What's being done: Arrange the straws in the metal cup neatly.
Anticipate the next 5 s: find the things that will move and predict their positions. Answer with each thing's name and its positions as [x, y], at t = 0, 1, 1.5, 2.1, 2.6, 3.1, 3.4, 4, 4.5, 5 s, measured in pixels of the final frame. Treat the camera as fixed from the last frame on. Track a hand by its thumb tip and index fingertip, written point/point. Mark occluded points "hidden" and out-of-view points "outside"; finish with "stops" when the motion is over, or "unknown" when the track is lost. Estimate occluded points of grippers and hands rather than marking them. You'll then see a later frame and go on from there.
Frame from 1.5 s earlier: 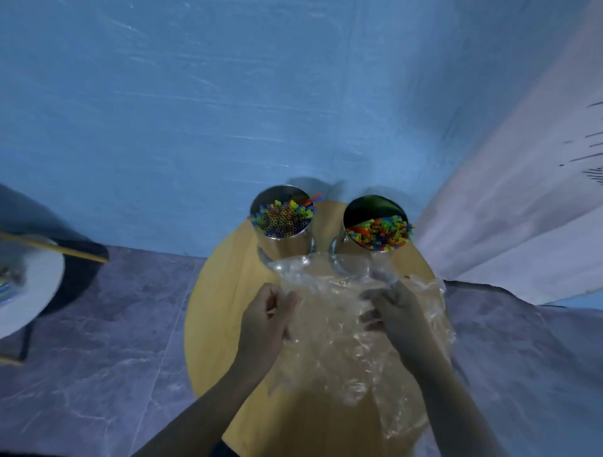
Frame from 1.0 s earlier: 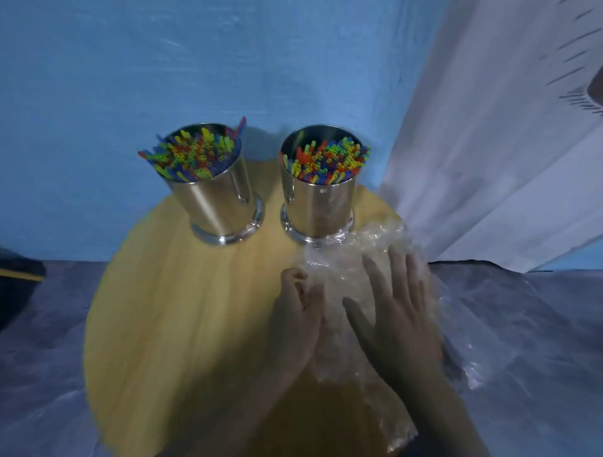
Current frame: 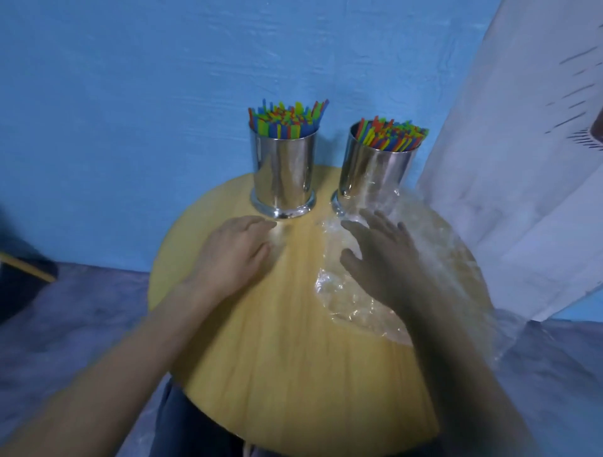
clear plastic wrapper: [410, 278] [425, 284] [445, 284] [445, 284] [445, 284] [445, 284] [445, 284] [391, 251] [405, 278] [390, 274]
shiny metal cup: [284, 168] [284, 168] [284, 168] [285, 173] [287, 229] [293, 278] [294, 275] [287, 290] [297, 279] [291, 255]
bunch of colorful straws: [285, 121] [285, 121] [285, 121] [287, 123] [289, 166] [300, 224] [300, 223] [289, 238] [303, 228] [297, 205]
left hand: [266, 244]/[270, 225] [342, 292]/[347, 284] [295, 233]/[289, 227] [284, 180]/[256, 153] [283, 241]/[252, 199] [287, 302]/[248, 240] [289, 307]/[244, 239] [292, 330]/[238, 248] [305, 319]/[257, 239] [313, 327]/[305, 324]
right hand: [347, 247]/[341, 218] [345, 254]/[342, 222] [327, 224]/[326, 208] [291, 180]/[311, 160] [295, 241]/[316, 212] [317, 290]/[330, 249] [407, 275]/[435, 247] [353, 251]/[369, 233] [370, 307]/[401, 253] [371, 284]/[392, 242]

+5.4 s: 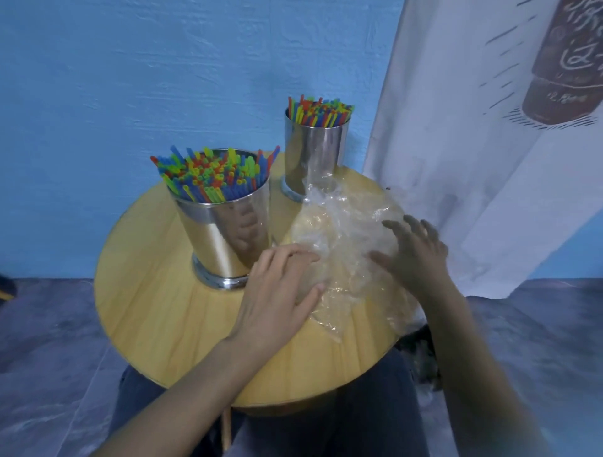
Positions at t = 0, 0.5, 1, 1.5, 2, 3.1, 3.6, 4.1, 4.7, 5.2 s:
clear plastic wrapper: [351, 250] [329, 244] [335, 251] [331, 236] [341, 235] [331, 213] [335, 217] stops
shiny metal cup: [223, 228] [223, 228] [223, 228] [223, 228] [223, 228] [223, 228] [223, 228] [217, 219] [202, 248] [191, 287]
bunch of colorful straws: [215, 175] [215, 175] [215, 175] [215, 175] [215, 175] [215, 175] [215, 175] [204, 165] [190, 192] [170, 219]
left hand: [321, 282]/[316, 258] [336, 279]/[303, 221] [328, 274]/[319, 255] [342, 270]/[331, 236] [328, 255]/[325, 246] [321, 258]/[311, 224] [266, 282]/[272, 271] [205, 239]/[173, 207] [200, 242]/[158, 181] [209, 267]/[195, 185]
right hand: [367, 252]/[382, 225] [337, 233]/[364, 203] [379, 240]/[372, 219] [358, 248]/[342, 237] [352, 260]/[345, 223] [352, 259]/[351, 233] [301, 269]/[294, 251] [246, 239]/[261, 199] [226, 253]/[252, 188] [211, 245]/[222, 182]

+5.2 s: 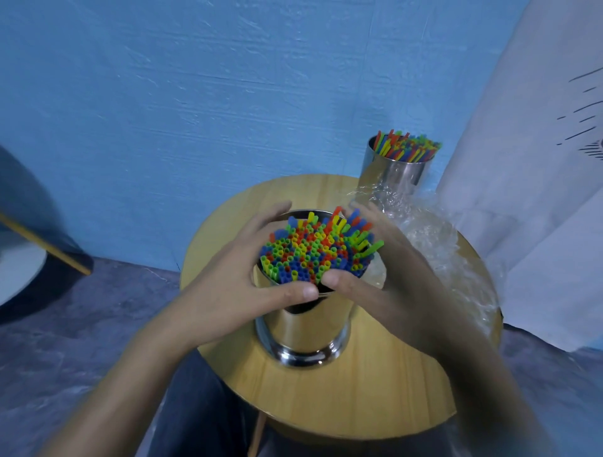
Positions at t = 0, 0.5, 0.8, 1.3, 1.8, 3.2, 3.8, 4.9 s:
bunch of colorful straws: [316, 250] [322, 236] [325, 237] [327, 249] [325, 254] [340, 256] [335, 257] [315, 252]
left hand: [320, 293]/[313, 213] [329, 244]/[310, 194] [334, 234]/[306, 173] [329, 256]/[324, 201] [324, 253]/[322, 209] [359, 248]/[350, 227] [341, 237]/[343, 229] [287, 278]/[282, 258]
right hand: [327, 273]/[334, 212] [333, 240]/[340, 193] [343, 249]/[350, 198] [339, 267]/[350, 198] [335, 258]/[342, 216] [364, 248]/[361, 246] [368, 245]/[368, 226] [298, 284]/[292, 251]

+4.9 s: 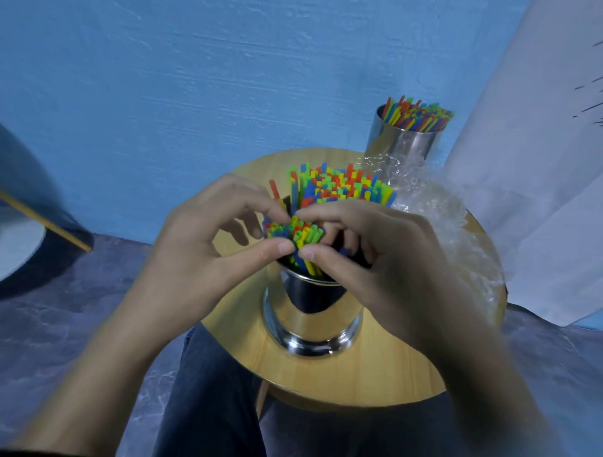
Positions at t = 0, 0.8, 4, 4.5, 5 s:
bunch of colorful straws: [325, 212] [335, 214] [336, 219] stops
blue straw: hidden hidden hidden [291, 97] [340, 147]
left hand: [293, 244]/[287, 223] [319, 219]/[312, 186] [342, 154]/[343, 160] [225, 6]/[229, 33] [233, 94]/[237, 116]
right hand: [305, 249]/[298, 216] [362, 218]/[350, 204] [379, 179]/[370, 170] [375, 179]/[369, 157] [417, 169]/[413, 157]

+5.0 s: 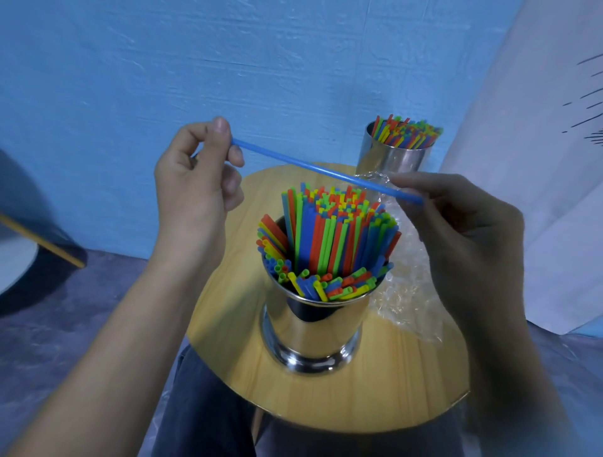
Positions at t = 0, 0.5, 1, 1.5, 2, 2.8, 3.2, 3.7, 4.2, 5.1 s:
blue straw: [326, 172] [398, 183] hidden hidden hidden hidden hidden hidden hidden hidden
red straw: hidden hidden hidden [318, 208] [314, 181] [283, 156] [351, 164] [371, 216] [348, 250] [348, 250]
left hand: [219, 121]/[223, 143] [281, 161]/[285, 173] [309, 191]/[318, 193] [329, 167]/[324, 173] [323, 129]/[326, 122] [194, 102]/[194, 104] [252, 150]/[249, 158] [315, 202]/[327, 177] [320, 199]/[323, 192] [322, 204]/[322, 205]
right hand: [403, 193]/[398, 182] [492, 151]/[476, 153] [360, 216]/[370, 199] [359, 212]/[352, 213] [362, 208]/[354, 204] [381, 201]/[363, 187] [413, 181]/[407, 164] [377, 192]/[394, 166] [362, 222]/[356, 223] [362, 218]/[359, 214]

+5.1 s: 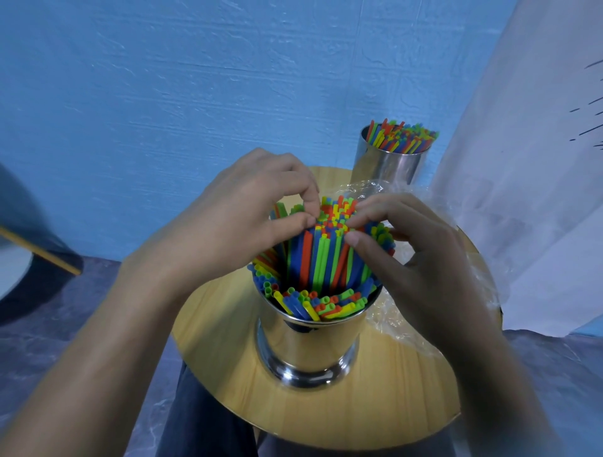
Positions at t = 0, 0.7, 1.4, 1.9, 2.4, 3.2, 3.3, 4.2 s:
bunch of colorful straws: [321, 257] [316, 258] [320, 257] [320, 257] [322, 258] [329, 264] [328, 264] [332, 274]
blue straw: hidden [268, 153] [300, 181] [381, 173] [358, 239] hidden hidden hidden
left hand: [314, 217]/[314, 218] [228, 68]/[247, 50] [207, 152]/[211, 153] [269, 187]/[271, 196] [290, 230]/[312, 193] [339, 258]/[331, 190] [359, 257]/[334, 197] [365, 219]/[355, 214]
right hand: [355, 232]/[352, 227] [353, 242]/[344, 223] [385, 213]/[395, 206] [456, 159]/[463, 150] [357, 207]/[356, 178] [360, 236]/[338, 239] [356, 229]/[335, 232] [356, 202]/[360, 195]

